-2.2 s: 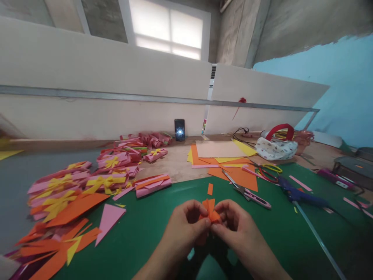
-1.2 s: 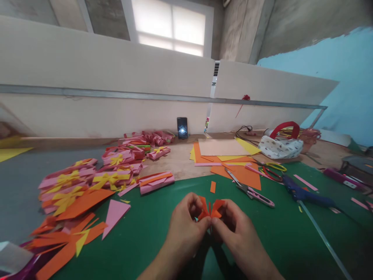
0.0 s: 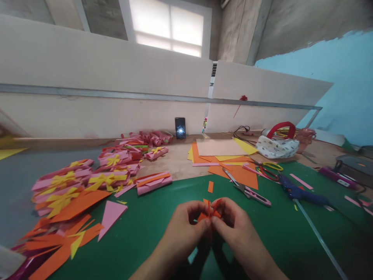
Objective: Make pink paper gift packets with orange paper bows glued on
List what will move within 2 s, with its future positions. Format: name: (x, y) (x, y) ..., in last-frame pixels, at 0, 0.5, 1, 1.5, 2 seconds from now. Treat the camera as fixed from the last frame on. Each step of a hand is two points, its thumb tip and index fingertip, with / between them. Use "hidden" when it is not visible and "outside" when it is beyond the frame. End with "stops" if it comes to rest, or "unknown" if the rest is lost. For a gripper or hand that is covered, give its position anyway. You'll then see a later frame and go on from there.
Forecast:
left hand: (216, 221)/(214, 217) (216, 213)/(215, 214) (194, 198)/(194, 197) (193, 197)/(193, 206) (212, 207)/(208, 222)
right hand: (210, 218)/(211, 213) (211, 216)/(211, 212) (214, 212)/(212, 210) (215, 211)/(213, 214) (214, 208)/(212, 208)

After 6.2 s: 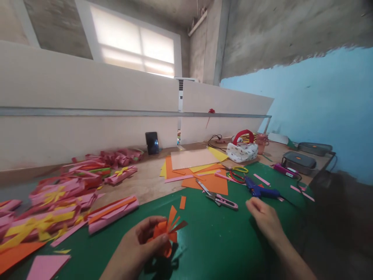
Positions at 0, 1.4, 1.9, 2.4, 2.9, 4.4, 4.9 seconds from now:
orange paper bow: (167, 232) (166, 238) (169, 242) (170, 240) (169, 239) (167, 238) (167, 235)
pink-handled scissors: (222, 201) (193, 242) (189, 246) (190, 245) (190, 243) (187, 244) (185, 243)
left hand: (173, 233)/(168, 224) (169, 238)/(162, 224) (173, 243)/(164, 226) (172, 241)/(164, 227) (172, 239)/(163, 226) (171, 236)/(166, 230) (171, 235)/(165, 231)
right hand: (244, 201)/(251, 214) (195, 245)/(186, 246) (191, 253)/(183, 257) (190, 250)/(182, 259) (188, 249)/(178, 250) (186, 253)/(179, 264) (184, 251)/(177, 264)

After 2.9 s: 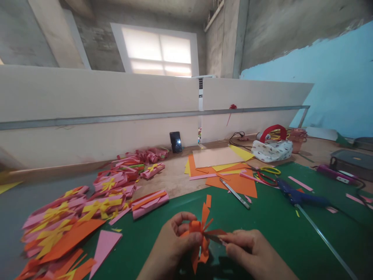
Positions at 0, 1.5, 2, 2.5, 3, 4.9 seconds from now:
orange paper bow: (201, 234) (199, 233) (199, 230) (198, 230) (199, 232) (190, 231)
pink-handled scissors: (222, 243) (218, 242) (216, 241) (215, 239) (216, 240) (286, 238)
left hand: (204, 235)/(194, 221) (203, 232)/(196, 225) (203, 231)/(196, 225) (203, 230)/(197, 224) (203, 231)/(197, 224) (199, 225)/(191, 215)
right hand: (222, 248)/(210, 247) (219, 252)/(212, 260) (217, 249)/(210, 259) (214, 246)/(205, 240) (217, 248)/(206, 240) (265, 240)/(282, 259)

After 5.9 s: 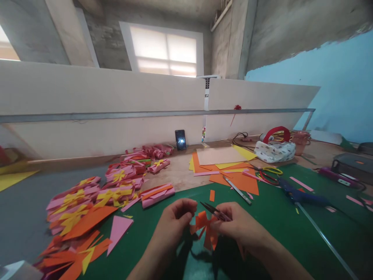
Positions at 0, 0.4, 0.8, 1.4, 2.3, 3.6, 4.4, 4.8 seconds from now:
orange paper bow: (205, 227) (204, 227) (183, 201) (192, 206) (197, 217) (205, 226) (207, 225) (210, 227)
pink-handled scissors: (220, 214) (220, 214) (232, 216) (259, 208) (261, 203) stops
left hand: (198, 213)/(197, 206) (202, 209)/(203, 205) (184, 201)/(179, 193) (192, 209)/(190, 198) (199, 214)/(194, 208) (211, 226)/(205, 218) (210, 223)/(204, 213) (212, 226)/(207, 222)
right hand: (212, 228)/(214, 229) (209, 230)/(212, 232) (229, 219)/(221, 210) (256, 213)/(251, 199) (210, 230)/(201, 231) (207, 210)/(206, 217) (208, 206)/(209, 213) (205, 208)/(209, 214)

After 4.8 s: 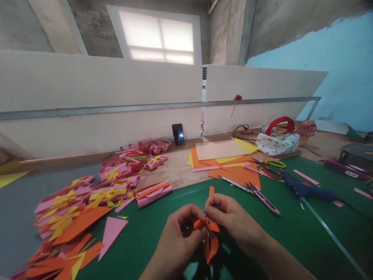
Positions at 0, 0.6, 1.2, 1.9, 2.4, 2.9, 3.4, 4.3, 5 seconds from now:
orange paper bow: (208, 231) (209, 230) (207, 228) (201, 219) (198, 219) (192, 216) (192, 214) (192, 217) (199, 223)
left hand: (210, 231)/(204, 226) (210, 226)/(202, 226) (204, 221)/(209, 221) (203, 217)/(197, 215) (201, 217)/(197, 215) (200, 216)/(197, 215) (198, 213)/(196, 213) (202, 219)/(198, 222) (205, 224)/(200, 213)
right hand: (203, 210)/(207, 216) (202, 212)/(208, 217) (199, 215)/(204, 218) (200, 223)/(200, 216) (204, 221)/(198, 212) (201, 219)/(197, 223) (202, 215)/(198, 223) (201, 222)/(196, 228) (203, 218)/(201, 222)

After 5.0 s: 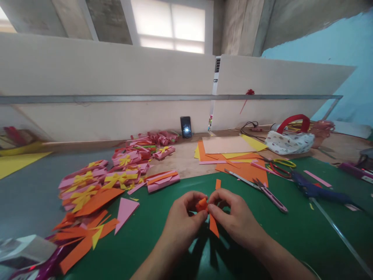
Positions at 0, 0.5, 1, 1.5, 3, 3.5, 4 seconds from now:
orange paper bow: (207, 211) (206, 212) (207, 208) (206, 204) (206, 209) (209, 210) (229, 227)
left hand: (214, 212)/(208, 201) (205, 209)/(206, 197) (212, 208)/(209, 202) (209, 205)/(204, 203) (214, 209)/(208, 206) (215, 215)/(213, 204) (224, 216)/(213, 193)
right hand: (212, 206)/(209, 210) (211, 204)/(211, 196) (208, 211)/(204, 201) (208, 210)/(205, 198) (212, 207)/(206, 196) (218, 211)/(210, 198) (233, 219)/(229, 201)

